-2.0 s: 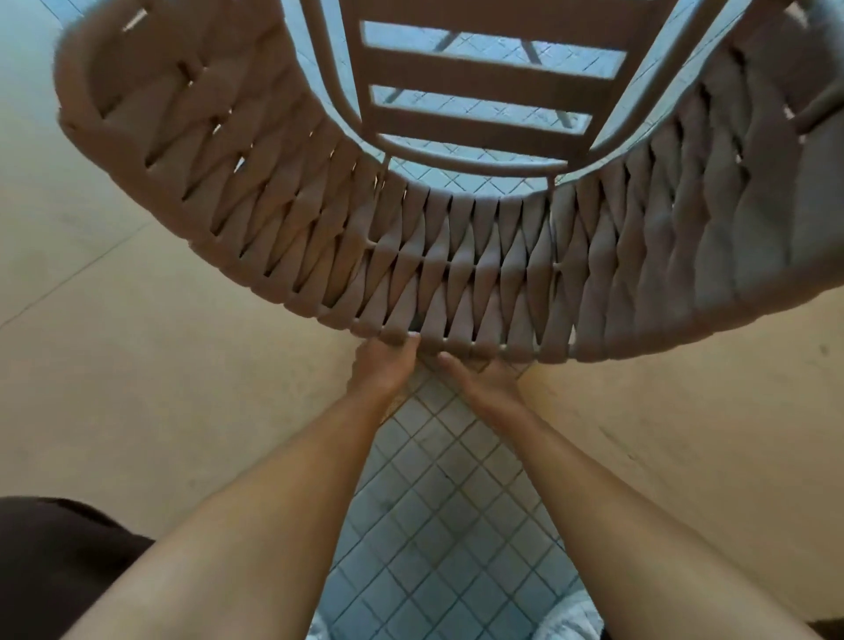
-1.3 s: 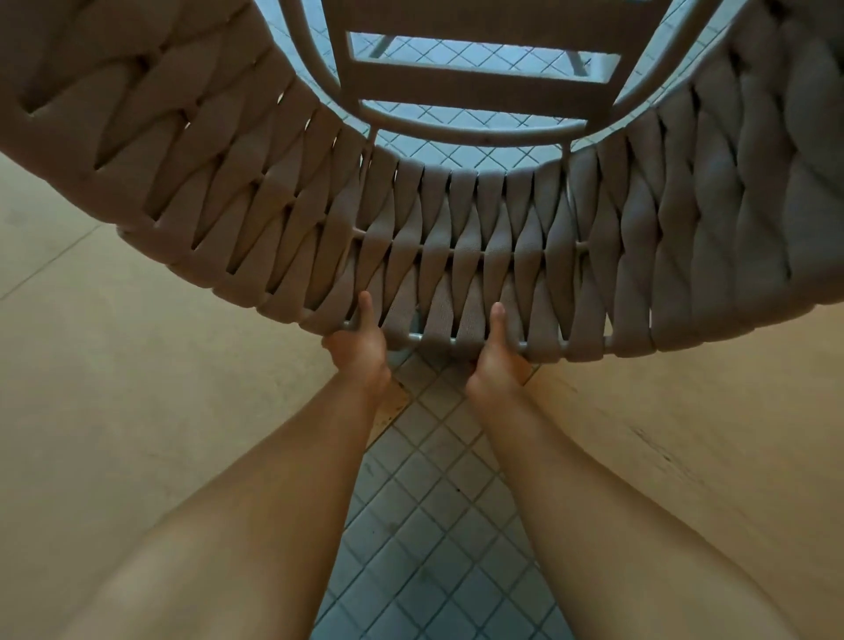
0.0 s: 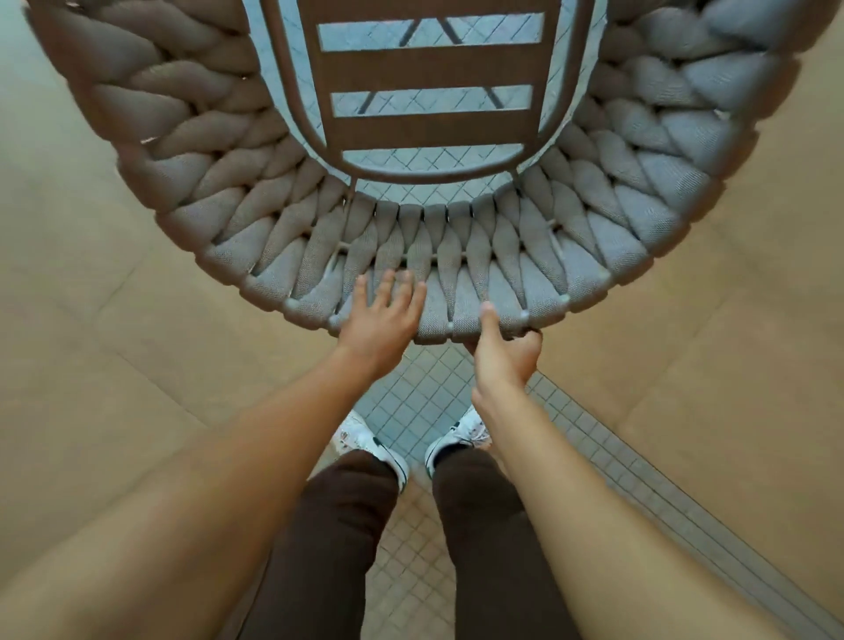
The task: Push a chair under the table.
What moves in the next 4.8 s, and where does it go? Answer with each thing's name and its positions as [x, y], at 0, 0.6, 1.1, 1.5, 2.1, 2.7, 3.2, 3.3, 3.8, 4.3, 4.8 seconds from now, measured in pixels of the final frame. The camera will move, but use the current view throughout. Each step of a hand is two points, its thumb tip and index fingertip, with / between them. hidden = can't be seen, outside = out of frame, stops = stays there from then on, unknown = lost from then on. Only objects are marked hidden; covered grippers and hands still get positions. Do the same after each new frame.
gray woven chair with slatted seat: [430, 132] outside outside outside outside outside outside outside outside outside outside
left hand: [386, 324]/[418, 275] [367, 183]/[401, 169] [400, 18]/[376, 12] outside outside outside outside outside outside outside outside
right hand: [486, 303]/[509, 315] [436, 194]/[455, 159] [436, 22]/[466, 4] outside outside outside outside outside outside outside outside

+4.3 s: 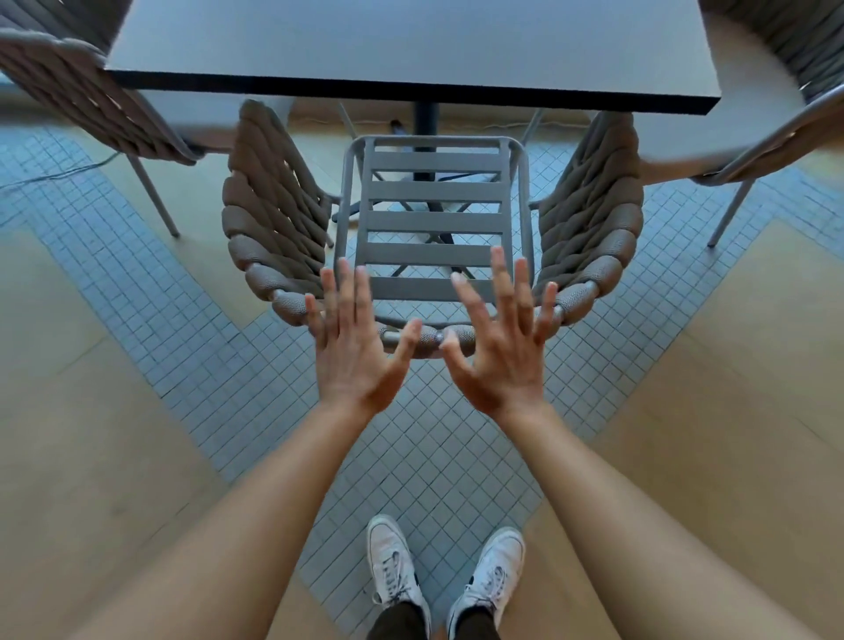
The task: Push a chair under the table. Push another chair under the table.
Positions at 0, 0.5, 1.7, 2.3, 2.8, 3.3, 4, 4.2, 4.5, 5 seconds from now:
gray woven chair with slatted seat: [433, 248] [428, 245] [424, 249] [406, 232] stops
left hand: [417, 322]/[360, 267] [395, 318]/[309, 326] [375, 339]/[290, 336] [492, 390]/[460, 299] [841, 409]/[765, 296] outside outside outside outside outside
right hand: [445, 332]/[460, 277] [496, 319]/[586, 323] [485, 330]/[567, 332] [568, 415]/[630, 342] outside outside outside outside outside outside

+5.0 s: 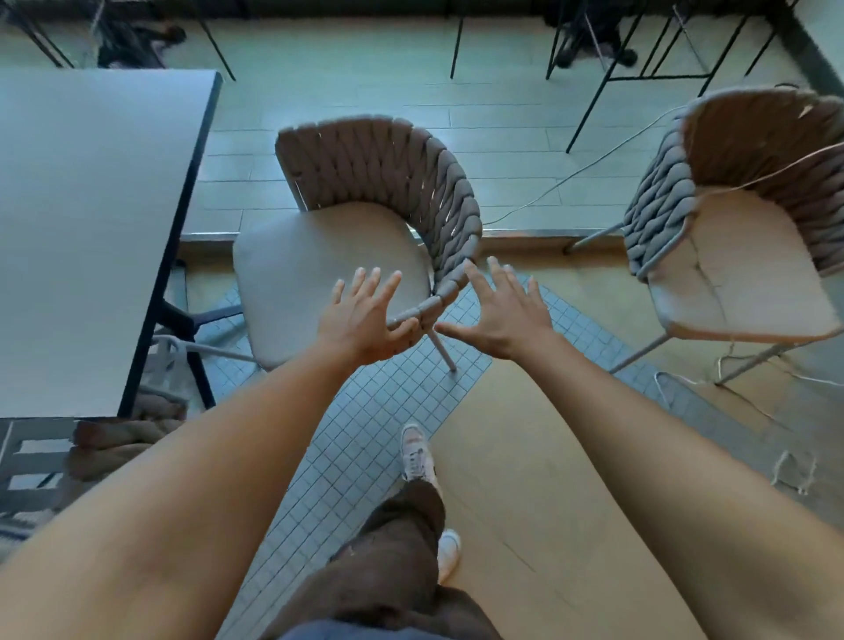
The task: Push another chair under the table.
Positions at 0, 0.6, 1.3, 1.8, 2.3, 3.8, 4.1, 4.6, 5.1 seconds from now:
gray woven chair with cushion: [363, 244] [363, 244] [363, 244] [363, 244] [363, 244] [363, 244] [363, 244] [300, 259] [305, 258]
left hand: [413, 317]/[394, 269] [432, 252]/[405, 224] [462, 294]/[441, 286] [456, 294]/[442, 288] [395, 315]/[393, 298] [395, 294]/[376, 291] [413, 255]/[381, 255] [407, 263]/[386, 262] [407, 256]/[384, 255]
right hand: [436, 322]/[468, 260] [445, 240]/[452, 195] [484, 267]/[439, 256] [468, 268]/[447, 264] [416, 293]/[413, 279] [400, 251]/[398, 244] [405, 248]/[399, 242] [408, 237]/[399, 236] [408, 229]/[395, 226]

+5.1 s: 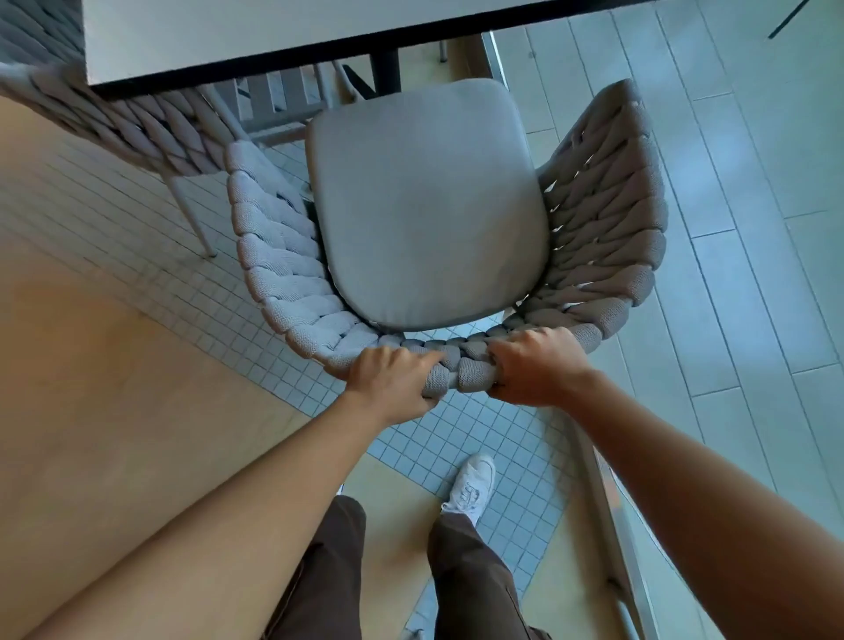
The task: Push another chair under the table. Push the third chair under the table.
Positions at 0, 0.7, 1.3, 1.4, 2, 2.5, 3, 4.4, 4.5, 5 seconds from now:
left hand: [439, 390]/[440, 349] [442, 391]/[436, 361] [443, 396]/[431, 351] [419, 383]/[403, 333] [37, 358]/[22, 295] outside outside outside outside outside
right hand: [487, 382]/[495, 356] [485, 386]/[503, 365] [451, 416]/[461, 331] [429, 412]/[442, 325] [86, 376]/[134, 248] outside outside outside outside outside

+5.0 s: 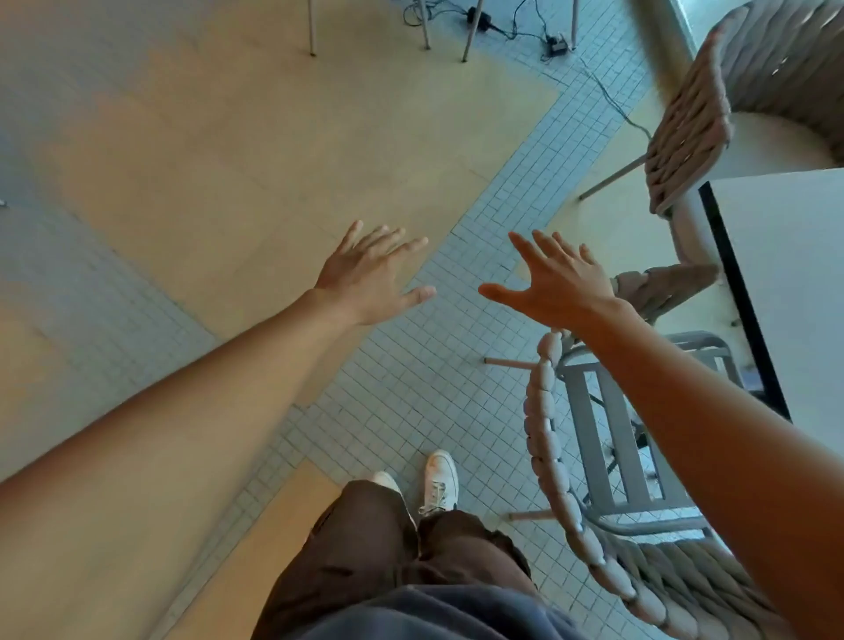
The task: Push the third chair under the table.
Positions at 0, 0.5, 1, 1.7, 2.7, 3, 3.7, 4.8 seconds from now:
gray woven chair with cushion: [745, 132] [745, 132] [745, 132] [745, 132] [745, 132] [745, 132] [808, 103] [794, 96]
left hand: [433, 287]/[421, 233] [453, 147]/[461, 110] [485, 70]/[502, 43] outside outside [727, 3]/[755, 7] [722, 26]/[734, 44] [758, 4]/[772, 21]
right hand: [484, 288]/[515, 228] [484, 161]/[532, 131] [534, 81]/[580, 71] [689, 6]/[735, 4] outside/[763, 5] [716, 26]/[748, 46] [710, 37]/[723, 51] [727, 10]/[728, 28]

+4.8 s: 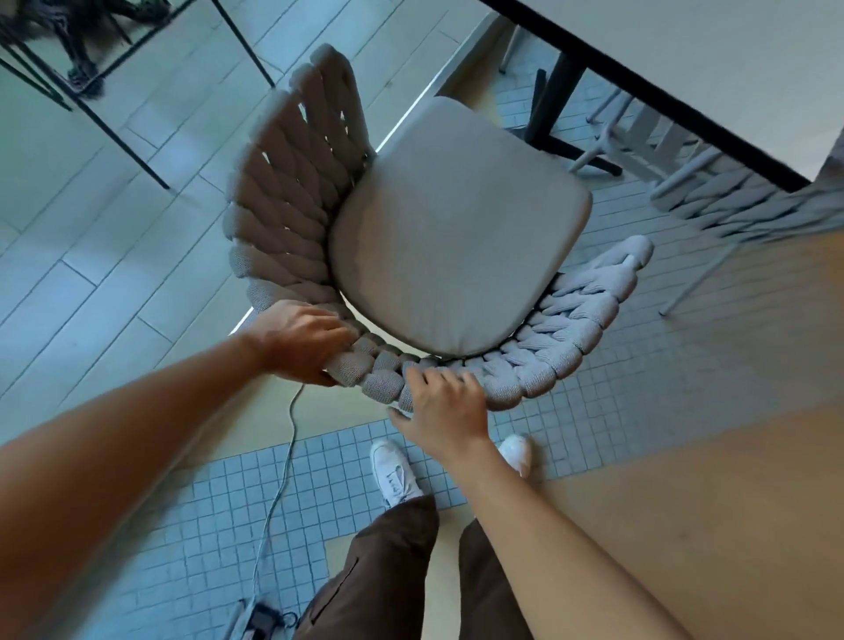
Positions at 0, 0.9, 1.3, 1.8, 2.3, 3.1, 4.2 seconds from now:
gray woven chair with cushion: [429, 238] [451, 224] [449, 222] [457, 217] [454, 222] [453, 201] [457, 188]
left hand: [345, 379]/[347, 343] [397, 361]/[402, 323] [418, 373]/[398, 328] [429, 360]/[397, 324] [381, 290]/[309, 293] [371, 271]/[335, 267] [372, 249]/[327, 243]
right hand: [393, 408]/[418, 381] [439, 371]/[463, 355] [428, 360]/[454, 342] [456, 328]/[471, 342] [471, 331]/[516, 361] [468, 311]/[494, 332] [465, 291]/[487, 316]

